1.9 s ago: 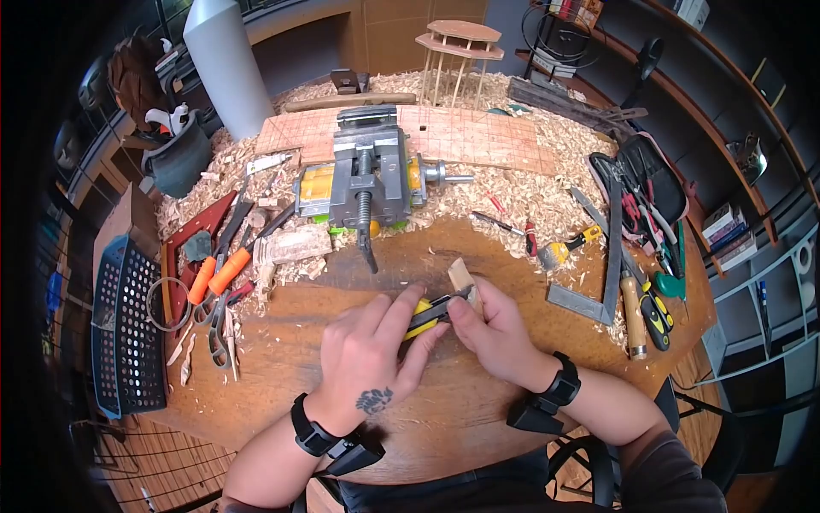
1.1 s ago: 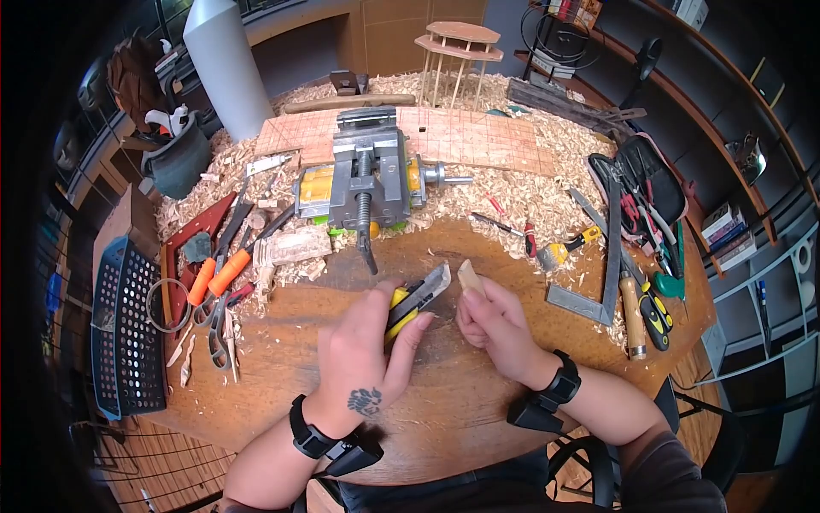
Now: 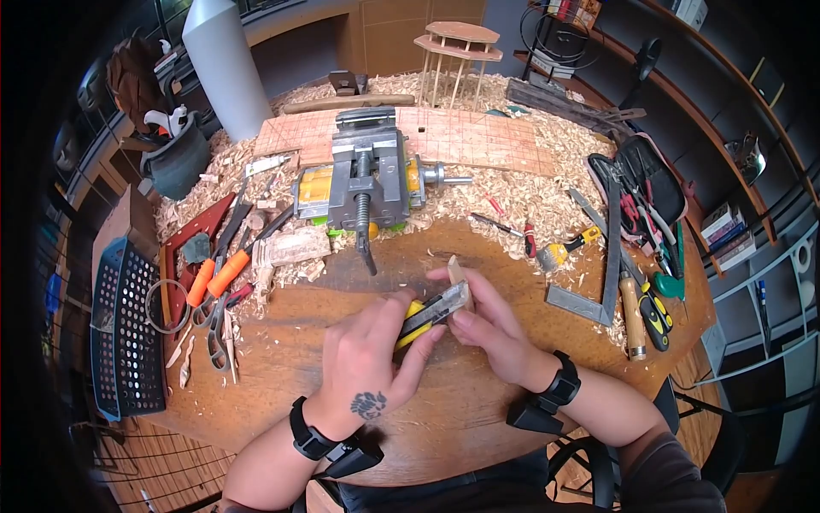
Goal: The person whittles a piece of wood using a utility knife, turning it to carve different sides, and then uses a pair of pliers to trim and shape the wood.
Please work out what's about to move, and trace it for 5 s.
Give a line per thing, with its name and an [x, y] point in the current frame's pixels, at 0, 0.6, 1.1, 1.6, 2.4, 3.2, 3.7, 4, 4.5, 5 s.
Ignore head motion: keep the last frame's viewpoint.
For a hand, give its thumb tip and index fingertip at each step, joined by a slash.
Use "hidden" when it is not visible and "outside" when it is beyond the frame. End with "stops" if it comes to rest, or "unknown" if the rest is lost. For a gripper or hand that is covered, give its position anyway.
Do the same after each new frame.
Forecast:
small flat piece of wood: [459, 278] [454, 281] [449, 286] [453, 283] [453, 283] [460, 291] [458, 282] [456, 283] [461, 296] [463, 298]
right hand: [451, 314]/[433, 273] [446, 323]/[429, 276] [443, 324]/[427, 280] [446, 323]/[428, 279] [443, 317]/[430, 295] [438, 312]/[435, 303] [444, 310]/[441, 299] [442, 311]/[441, 298] [436, 316]/[436, 304] [437, 320]/[434, 303]

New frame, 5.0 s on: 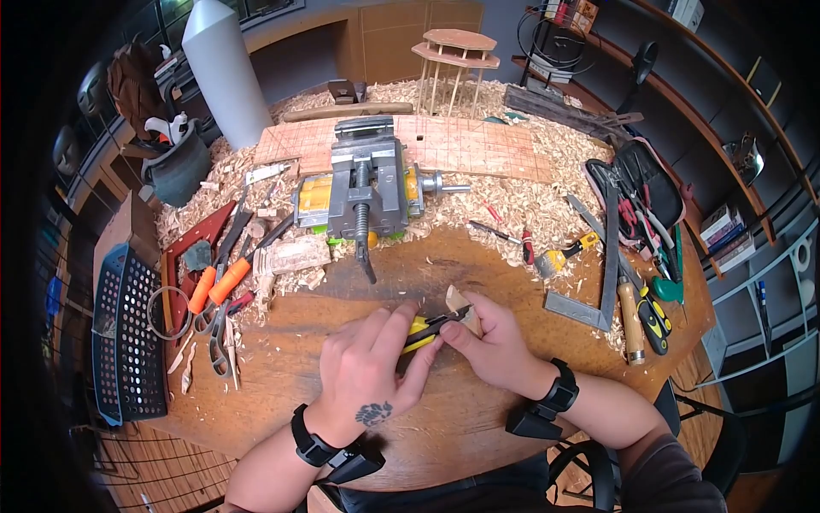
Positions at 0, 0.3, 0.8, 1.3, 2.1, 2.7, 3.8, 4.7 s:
yellow and black utility knife: [427, 330] [426, 330] [427, 334] [428, 335] [395, 332] [395, 310] [431, 322] [376, 307]
small flat piece of wood: [461, 305] [462, 306] [462, 306] [463, 301] [473, 292] [469, 293] [467, 293] [479, 289]
left hand: [428, 341]/[413, 313] [427, 342]/[413, 314] [435, 347]/[417, 313] [431, 353]/[419, 319] [419, 340]/[396, 303] [405, 321]/[388, 293] [434, 340]/[413, 303] [393, 320]/[368, 292]
right hand: [436, 328]/[433, 310] [435, 330]/[433, 311] [436, 328]/[434, 313] [436, 325]/[438, 316] [469, 309]/[462, 328] [457, 303]/[464, 324] [443, 318]/[442, 302] [465, 305]/[463, 321]

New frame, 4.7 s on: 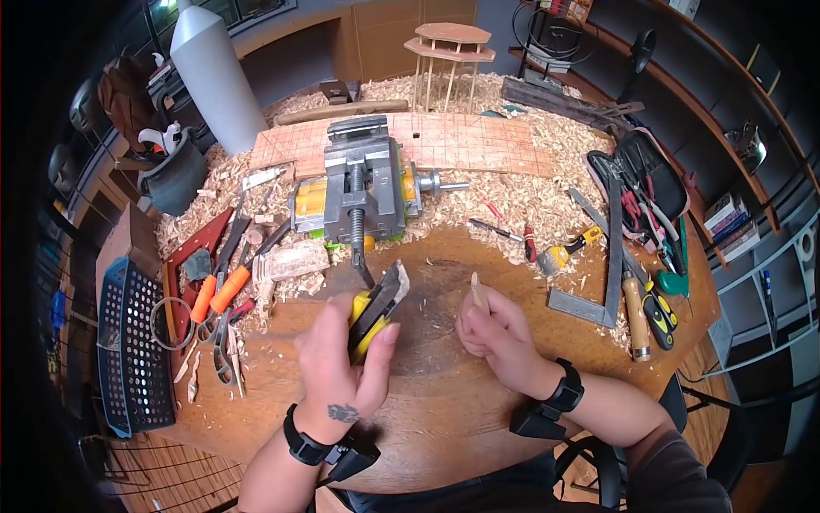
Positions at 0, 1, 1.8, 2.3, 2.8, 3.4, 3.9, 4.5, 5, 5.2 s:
yellow and black utility knife: [374, 314] [389, 316] [405, 308] [413, 301] [409, 312] [422, 322] [430, 326] stops
small flat piece of wood: [479, 292] [494, 281] [480, 270] [478, 284] [473, 280] [450, 285] [454, 288] [471, 302] [454, 292] [453, 294]
left hand: [392, 327]/[365, 299] [390, 331]/[370, 287] [408, 329]/[389, 287] [414, 327]/[402, 287] [415, 327]/[396, 288] [424, 339]/[410, 298] [429, 347]/[418, 304] stops
right hand: [465, 309]/[464, 325] [482, 286]/[480, 301] [473, 284]/[462, 273] [467, 296]/[465, 308] [469, 290]/[448, 287] [469, 291]/[439, 286] [446, 313]/[433, 286] [447, 314]/[453, 296] [447, 319]/[438, 289] [445, 322]/[438, 289]

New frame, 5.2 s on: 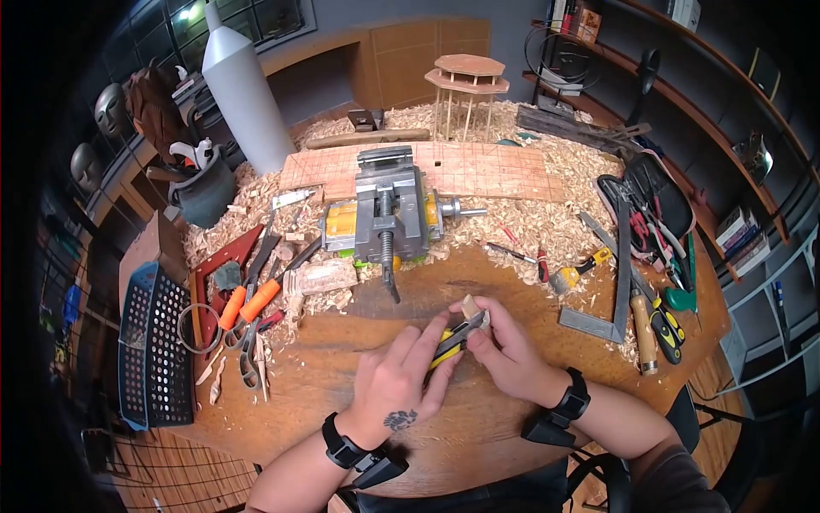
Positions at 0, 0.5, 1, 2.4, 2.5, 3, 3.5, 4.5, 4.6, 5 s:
yellow and black utility knife: [451, 341] [452, 342] [452, 341] [451, 344] [449, 345] [452, 345] [435, 334] [440, 337] [443, 338] [448, 342]
small flat piece of wood: [471, 309] [483, 316] [476, 309] [484, 320] [484, 320] [488, 318] [489, 307] [482, 318] [476, 314] [472, 310]
right hand: [463, 334]/[458, 305] [461, 334]/[468, 324] [464, 333]/[460, 318] [465, 337]/[465, 333] [464, 337]/[464, 333] [470, 339]/[469, 328] [475, 321]/[461, 316] [490, 310]/[459, 312] [485, 318]/[454, 312] [468, 330]/[450, 307]

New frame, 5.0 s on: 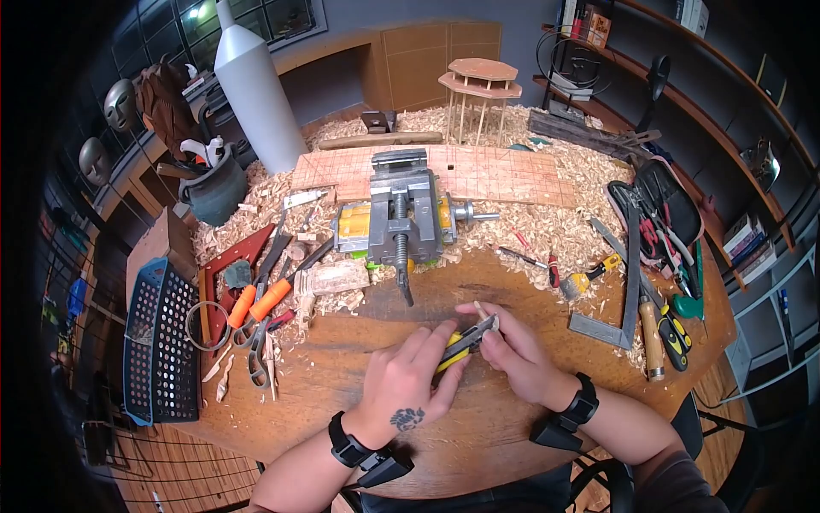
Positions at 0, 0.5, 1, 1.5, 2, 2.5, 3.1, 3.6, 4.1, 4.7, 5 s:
right hand: [480, 334]/[462, 310] [476, 333]/[463, 317] [475, 336]/[472, 327] [482, 325]/[467, 332] [486, 326]/[468, 326] [477, 333]/[462, 313] [475, 334]/[474, 322] [475, 335]/[467, 320] [473, 337]/[471, 321] [473, 336]/[464, 330] [471, 337]/[467, 328]

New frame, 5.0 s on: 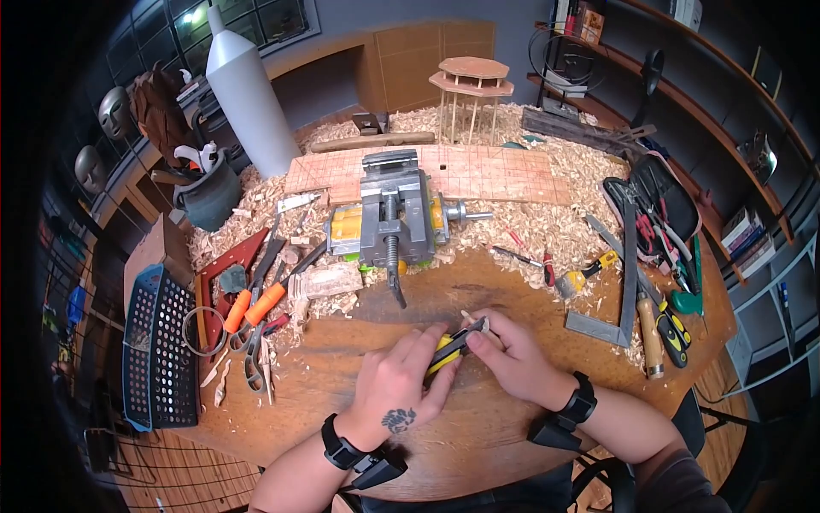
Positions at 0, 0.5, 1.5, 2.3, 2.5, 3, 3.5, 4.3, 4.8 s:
yellow and black utility knife: [450, 349] [451, 349] [451, 348] [451, 349] [450, 348] [427, 318] [422, 346] [420, 324] [424, 329]
small flat piece of wood: [473, 321] [476, 318] [478, 318] [481, 323] [488, 327] [507, 315] [509, 305] [546, 291] [523, 302]
left hand: [451, 365]/[443, 328] [453, 367]/[445, 329] [452, 365]/[444, 329] [452, 366]/[442, 328] [449, 365]/[441, 326] [426, 340]/[412, 316] [416, 360]/[403, 358] [411, 342]/[406, 316] [416, 347]/[412, 310]
right hand: [464, 339]/[460, 329] [467, 337]/[463, 323] [466, 337]/[468, 321] [465, 339]/[466, 327] [466, 339]/[471, 330] [515, 303]/[478, 328] [519, 291]/[485, 320] [554, 285]/[518, 285] [537, 294]/[504, 308]

